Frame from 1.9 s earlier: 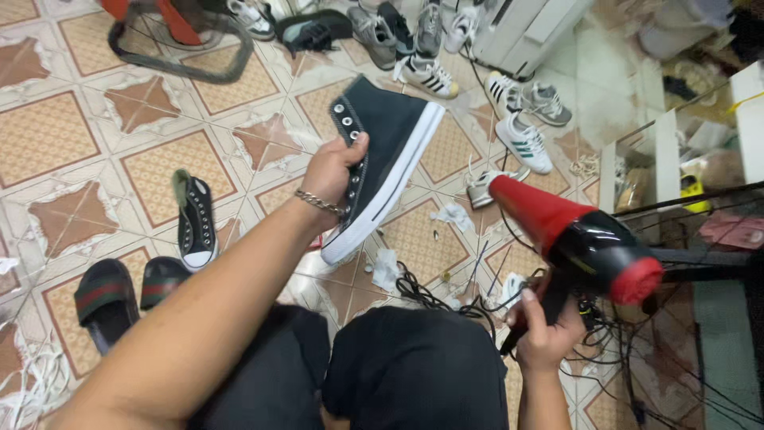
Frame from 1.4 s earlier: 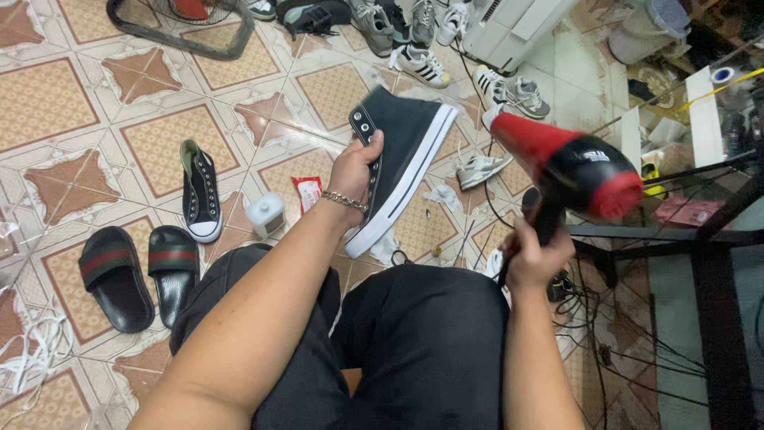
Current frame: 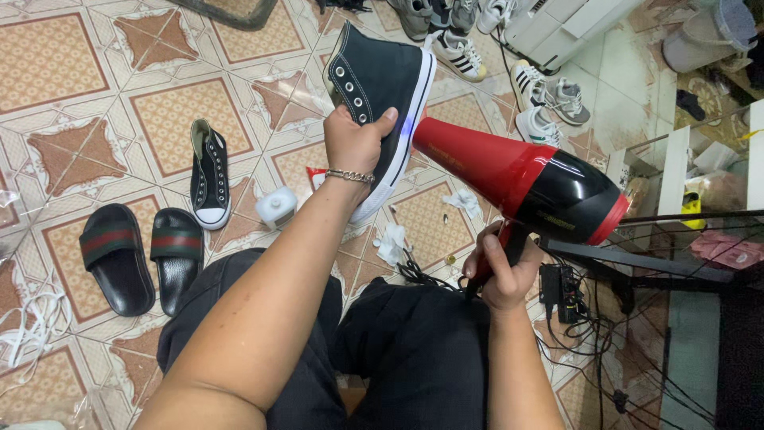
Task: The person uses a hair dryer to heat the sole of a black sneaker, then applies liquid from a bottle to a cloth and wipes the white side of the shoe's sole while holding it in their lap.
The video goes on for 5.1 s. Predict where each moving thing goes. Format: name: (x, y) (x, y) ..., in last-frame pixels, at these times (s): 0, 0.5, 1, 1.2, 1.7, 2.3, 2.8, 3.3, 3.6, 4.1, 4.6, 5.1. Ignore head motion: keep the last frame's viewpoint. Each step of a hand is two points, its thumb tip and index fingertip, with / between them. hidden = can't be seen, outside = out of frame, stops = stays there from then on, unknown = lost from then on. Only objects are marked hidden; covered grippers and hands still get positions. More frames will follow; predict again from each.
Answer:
black high-top sneaker: (382, 110) (386, 105) (387, 102) (386, 99) (385, 98) (389, 100) (386, 101) (386, 99) (388, 100) (390, 102) (390, 102) (375, 125)
red and black hair dryer: (528, 185) (524, 190) (519, 192) (515, 192) (512, 193) (511, 193) (520, 191) (515, 192) (517, 193) (524, 190) (524, 190) (538, 187)
left hand: (392, 105)/(374, 109) (372, 76)/(376, 90) (373, 83)/(377, 80) (370, 79)/(376, 85) (368, 76)/(376, 73) (373, 80)/(380, 93) (372, 79)/(380, 74) (373, 78)/(382, 79) (374, 80)/(381, 93) (377, 81)/(374, 106) (379, 81)/(373, 109) (384, 105)/(378, 113)
right hand: (487, 232)/(484, 247) (479, 240)/(479, 252) (481, 244)/(488, 232) (479, 244)/(484, 233) (475, 243)/(480, 241) (476, 242)/(484, 233) (485, 242)/(485, 249) (482, 243)/(484, 252) (482, 240)/(485, 243) (483, 237)/(486, 247) (481, 236)/(480, 256) (492, 235)/(494, 245)

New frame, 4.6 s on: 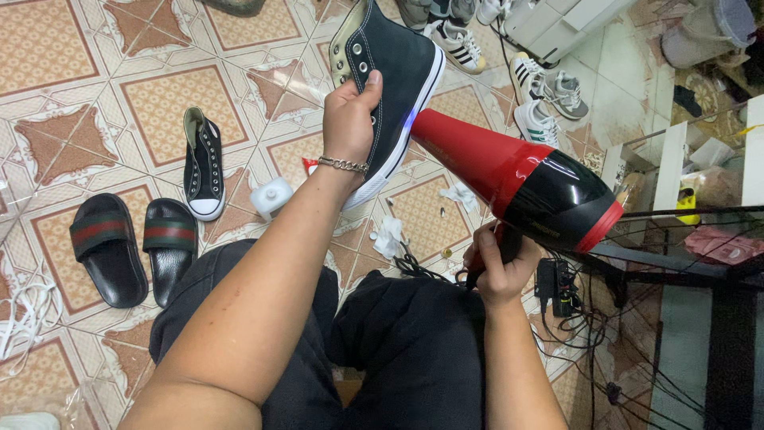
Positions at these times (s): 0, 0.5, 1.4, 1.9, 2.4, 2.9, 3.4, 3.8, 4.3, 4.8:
black high-top sneaker: (389, 93) (373, 116) (382, 80) (373, 62) (376, 43) (397, 70) (411, 95) (412, 103) (417, 108) (422, 112)
red and black hair dryer: (524, 184) (538, 181) (556, 197) (561, 202) (563, 212) (550, 220) (559, 209) (572, 207) (576, 205) (579, 200)
left hand: (378, 71)/(373, 100) (384, 96)/(377, 104) (371, 43)/(377, 59) (374, 92)/(352, 70) (409, 108)/(384, 70) (418, 122)/(380, 85) (386, 119)/(348, 89) (373, 125)/(343, 90) (375, 128)/(346, 94) (387, 131)/(371, 108)
right hand: (480, 230)/(478, 251) (491, 229)/(493, 240) (500, 238)/(507, 229) (503, 244)/(502, 245) (511, 252)/(504, 251) (497, 253)/(493, 254) (497, 244)/(499, 248) (513, 241)/(514, 243) (520, 242)/(523, 241) (524, 240)/(515, 244)

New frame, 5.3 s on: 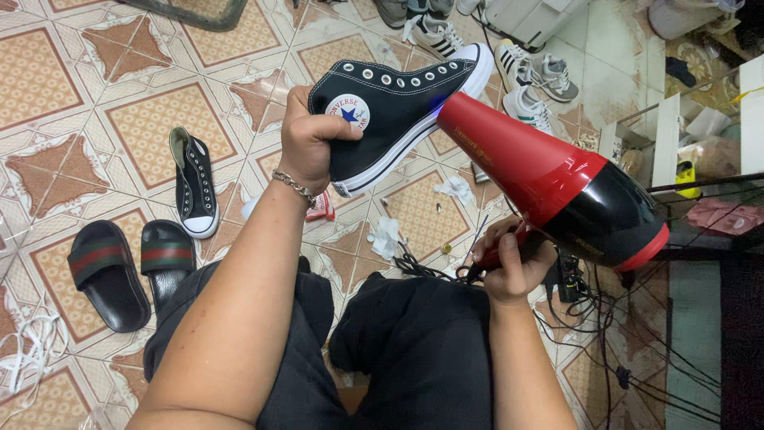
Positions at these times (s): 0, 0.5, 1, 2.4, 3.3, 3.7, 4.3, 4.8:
left hand: (361, 132)/(348, 115) (367, 130)/(344, 113) (364, 132)/(354, 117) (349, 122)/(328, 100) (355, 124)/(343, 104) (354, 124)/(336, 100) (360, 129)/(354, 112) (361, 128)/(358, 112)
right hand: (507, 233)/(501, 238) (504, 232)/(497, 238) (509, 231)/(503, 238) (504, 235)/(497, 240) (500, 234)/(495, 237) (501, 235)/(501, 232) (507, 235)/(510, 223) (506, 233)/(510, 228)

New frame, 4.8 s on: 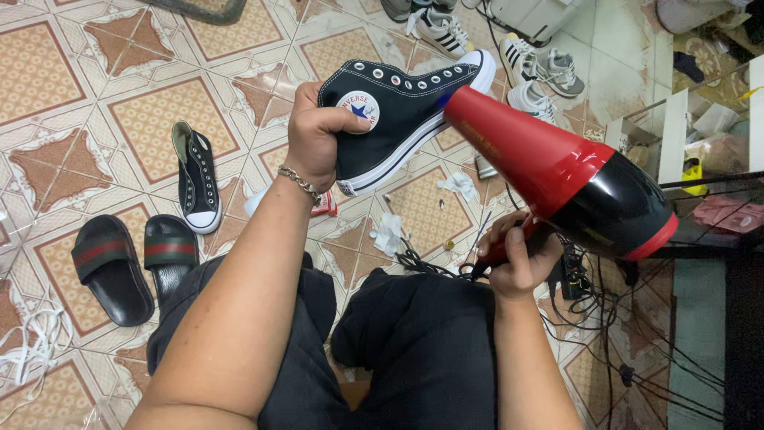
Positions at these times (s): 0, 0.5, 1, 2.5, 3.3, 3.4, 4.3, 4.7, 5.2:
black high-top sneaker: (400, 115) (400, 115) (381, 107) (386, 122) (368, 144) (355, 144) (365, 158) (421, 271) outside
red and black hair dryer: (568, 180) (567, 180) (539, 186) (581, 146) (430, 156) (425, 161) (413, 180) stops
crumpled white cloth: (387, 234) (387, 234) (387, 234) (387, 234) (387, 234) (387, 234) (473, 227) (530, 223) (535, 423)
left hand: (364, 123)/(361, 107) (366, 124)/(364, 109) (354, 108)/(326, 93) (347, 73)/(328, 129) (362, 134)/(355, 140) (349, 135)/(342, 138) (327, 146)/(304, 131) (359, 257)/(368, 237) outside
right hand: (511, 230)/(515, 225) (510, 232)/(511, 225) (497, 239)/(504, 210) (536, 192)/(534, 202) (419, 183)/(436, 185) (413, 184)/(427, 189) (397, 220)/(392, 207) (515, 221)/(520, 212) (526, 406)/(523, 406)

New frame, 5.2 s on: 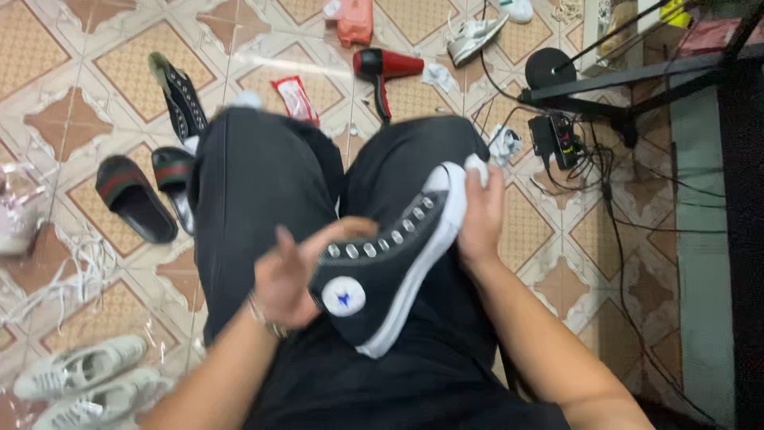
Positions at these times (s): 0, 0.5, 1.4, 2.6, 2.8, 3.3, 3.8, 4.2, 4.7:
black high-top sneaker: (388, 260) (405, 260) (406, 249) (411, 260) (408, 262) (410, 261) (409, 262) (409, 262) (403, 262)
crumpled white cloth: (477, 170) (505, 216) (482, 243) (452, 249) (440, 258) (449, 254) (485, 227) (454, 243) (431, 279)
left hand: (273, 226)/(372, 224) (390, 253)/(374, 246) (407, 244)/(405, 201) stops
right hand: (475, 168)/(474, 172) (503, 199)/(505, 196) (463, 230)/(499, 213) (438, 236)/(453, 217) (435, 241)/(436, 233) (434, 235)/(443, 233) (501, 206)/(488, 199) (444, 227)/(452, 223) (412, 278)/(415, 272)

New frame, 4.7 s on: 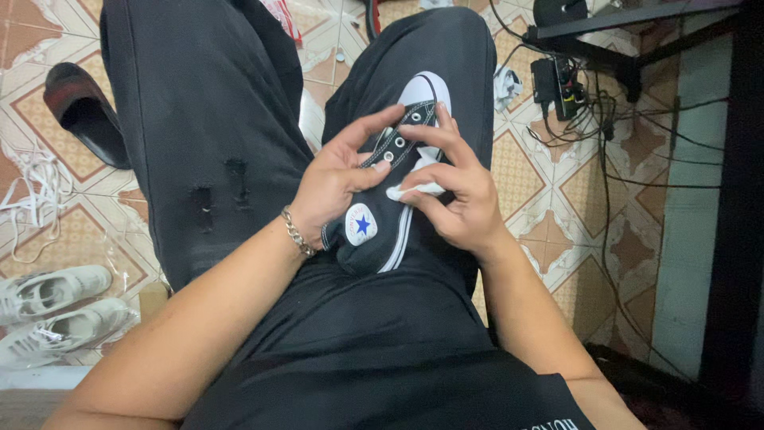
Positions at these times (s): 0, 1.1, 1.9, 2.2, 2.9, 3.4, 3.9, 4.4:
crumpled white cloth: (418, 182) (422, 161) (440, 143) (441, 143) (417, 177) (436, 145) (432, 155) (410, 179)
right hand: (396, 192)/(400, 187) (406, 161)/(413, 162) (426, 141)/(429, 139) (426, 142)/(431, 139) (389, 187)/(398, 182) (417, 145)/(426, 143) (416, 153)/(420, 158) (392, 187)/(395, 183)

